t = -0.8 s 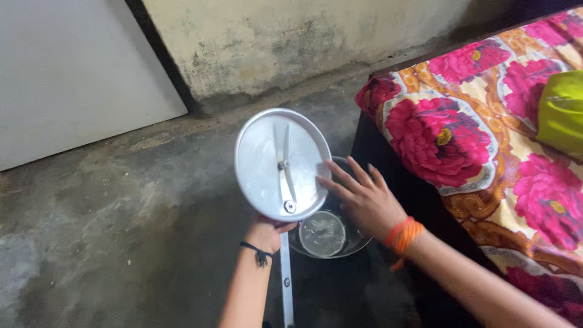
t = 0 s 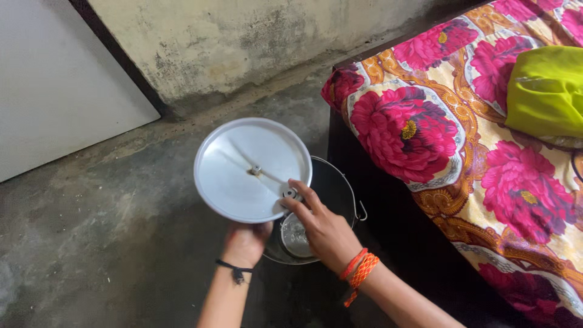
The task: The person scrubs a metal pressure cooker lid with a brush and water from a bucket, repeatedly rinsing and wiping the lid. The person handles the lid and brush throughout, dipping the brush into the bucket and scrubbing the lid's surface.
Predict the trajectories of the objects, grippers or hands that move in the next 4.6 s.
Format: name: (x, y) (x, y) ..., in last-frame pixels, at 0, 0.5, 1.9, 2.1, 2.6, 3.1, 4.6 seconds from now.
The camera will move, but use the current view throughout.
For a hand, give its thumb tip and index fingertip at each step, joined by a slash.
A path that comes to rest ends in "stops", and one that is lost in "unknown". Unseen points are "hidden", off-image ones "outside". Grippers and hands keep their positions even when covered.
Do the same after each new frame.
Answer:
metal pressure cooker lid with long handle: (254, 171) (261, 191) (292, 194) (288, 191) (274, 190) (287, 177) (292, 178)
left hand: (247, 206)/(252, 203) (266, 204)/(262, 185) (302, 210)/(285, 173) (317, 208)/(308, 167) (307, 195)/(304, 157) (296, 198)/(279, 158) (292, 199)/(277, 171)
right hand: (310, 226)/(286, 200) (323, 224)/(301, 209) (332, 220)/(341, 183) (322, 227)/(337, 197) (312, 228)/(328, 196) (321, 212)/(324, 202) (325, 209)/(333, 227)

